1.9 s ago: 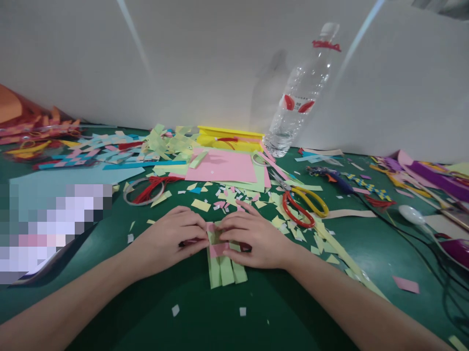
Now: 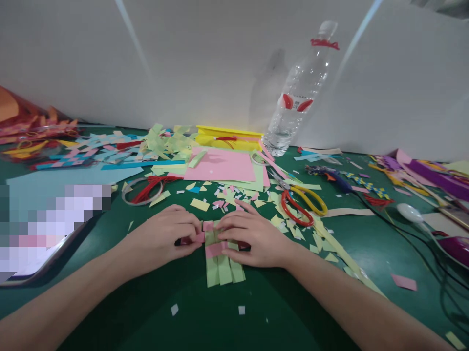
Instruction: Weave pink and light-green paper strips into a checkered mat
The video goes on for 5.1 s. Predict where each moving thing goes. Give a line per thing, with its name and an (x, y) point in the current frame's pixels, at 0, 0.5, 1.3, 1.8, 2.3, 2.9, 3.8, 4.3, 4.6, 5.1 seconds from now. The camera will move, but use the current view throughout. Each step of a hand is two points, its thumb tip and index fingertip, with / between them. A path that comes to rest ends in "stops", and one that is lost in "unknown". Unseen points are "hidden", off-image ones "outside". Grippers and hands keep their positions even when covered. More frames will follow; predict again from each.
left hand: (202, 239)/(193, 248) (203, 238)/(201, 246) (201, 238)/(204, 245) (202, 240)/(204, 247) (201, 240)/(203, 245) (202, 244)/(204, 246) (204, 242)/(205, 243) (197, 237)/(194, 236) (198, 235)/(188, 241) (197, 240)/(187, 244)

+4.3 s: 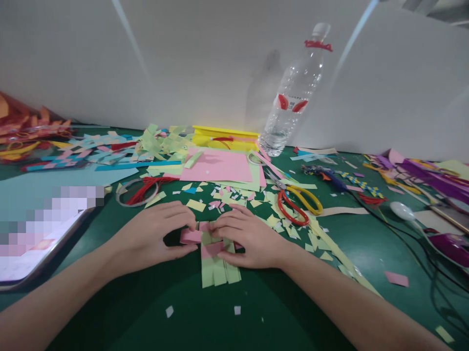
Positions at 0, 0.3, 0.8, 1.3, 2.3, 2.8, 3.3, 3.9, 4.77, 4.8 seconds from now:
left hand: (193, 238)/(189, 237) (193, 236)/(183, 243) (193, 241)/(182, 246) (195, 239)/(188, 247) (200, 243)/(195, 245) (198, 244)/(200, 240) (201, 235)/(197, 238) (207, 233)/(206, 229) (205, 232)/(201, 229) (204, 232)/(201, 229)

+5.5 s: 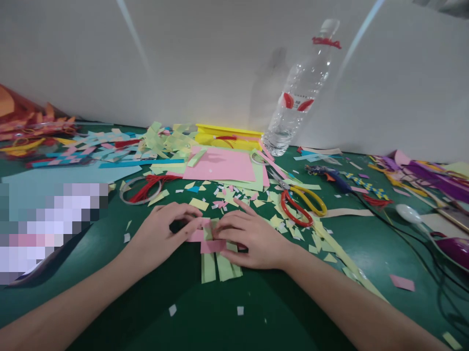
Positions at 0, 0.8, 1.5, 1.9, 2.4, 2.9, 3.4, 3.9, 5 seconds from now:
left hand: (203, 220)/(201, 220) (200, 224)/(201, 225) (205, 235)/(205, 236) (204, 228)/(203, 223) (203, 228)/(203, 226) (206, 227)/(203, 226) (208, 235)/(208, 229) (214, 252)/(220, 240) (201, 231)/(207, 229)
right hand: (221, 253)/(217, 246) (223, 249)/(217, 242) (234, 229)/(223, 229) (226, 238)/(218, 232) (222, 245)/(213, 229) (223, 245)/(214, 231) (218, 248)/(215, 232) (221, 247)/(215, 228) (214, 258)/(210, 223)

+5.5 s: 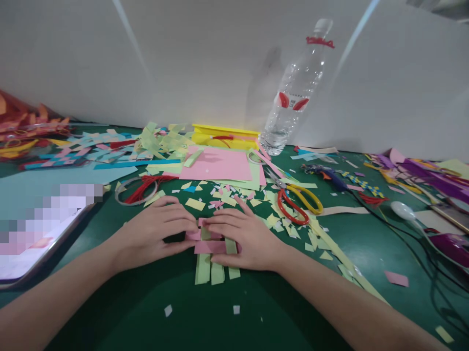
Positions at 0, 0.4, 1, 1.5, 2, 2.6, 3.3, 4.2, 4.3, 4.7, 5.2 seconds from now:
pink and light-green woven paper mat: (216, 248) (216, 248) (217, 248) (217, 248) (217, 248) (216, 248) (220, 248) (207, 245) stops
left hand: (193, 239)/(196, 236) (194, 240)/(196, 241) (193, 239)/(199, 242) (193, 239)/(200, 242) (196, 239)/(192, 240) (200, 239)/(193, 242) (209, 262)/(226, 251) (203, 246)/(215, 241) (202, 244)/(212, 240) (200, 244)/(210, 244) (201, 246)/(215, 244)
right hand: (211, 263)/(205, 233) (212, 261)/(206, 238) (212, 261)/(204, 236) (211, 262)/(200, 226) (211, 262)/(208, 237) (210, 263)/(205, 234) (243, 214)/(229, 219) (221, 245)/(215, 226) (219, 249)/(213, 223) (217, 254)/(213, 222) (218, 254)/(214, 223)

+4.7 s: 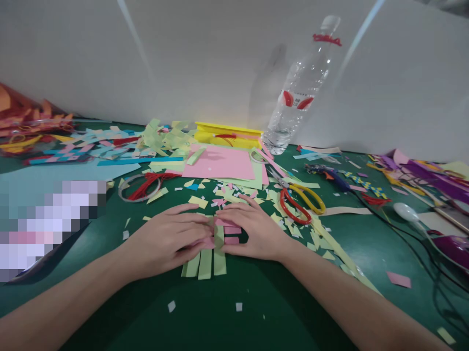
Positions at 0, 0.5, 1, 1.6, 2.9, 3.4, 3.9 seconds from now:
left hand: (203, 241)/(213, 242) (205, 244)/(218, 242) (190, 224)/(193, 220) (199, 232)/(191, 227) (200, 240)/(206, 240) (200, 239)/(211, 237) (201, 243)/(212, 237)

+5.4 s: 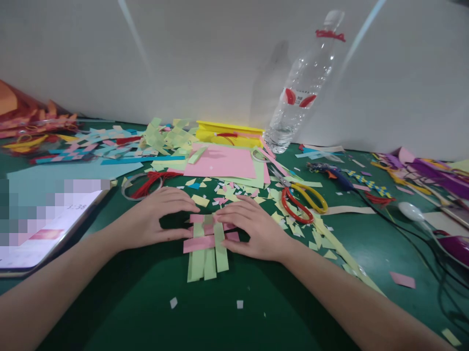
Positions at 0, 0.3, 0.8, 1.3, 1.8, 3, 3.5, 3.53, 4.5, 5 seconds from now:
pink and light-green woven paper mat: (209, 243) (209, 244) (211, 243) (211, 241) (216, 245) (214, 231) (216, 215) (216, 215) (219, 230) (222, 233)
left hand: (191, 233)/(200, 213) (195, 229)/(202, 218) (196, 223)/(205, 217) (202, 230)/(202, 214) (210, 235)/(208, 215) (209, 215)/(208, 200) (205, 205)/(203, 200) (205, 205)/(203, 201) (210, 219)/(212, 217) (212, 221)/(214, 216)
right hand: (221, 244)/(215, 224) (222, 243)/(218, 237) (218, 253)/(212, 241) (226, 228)/(222, 227) (233, 218)/(225, 216) (227, 220)/(222, 212) (229, 203)/(228, 193) (228, 204)/(227, 194) (226, 211)/(225, 207) (224, 211)/(222, 204)

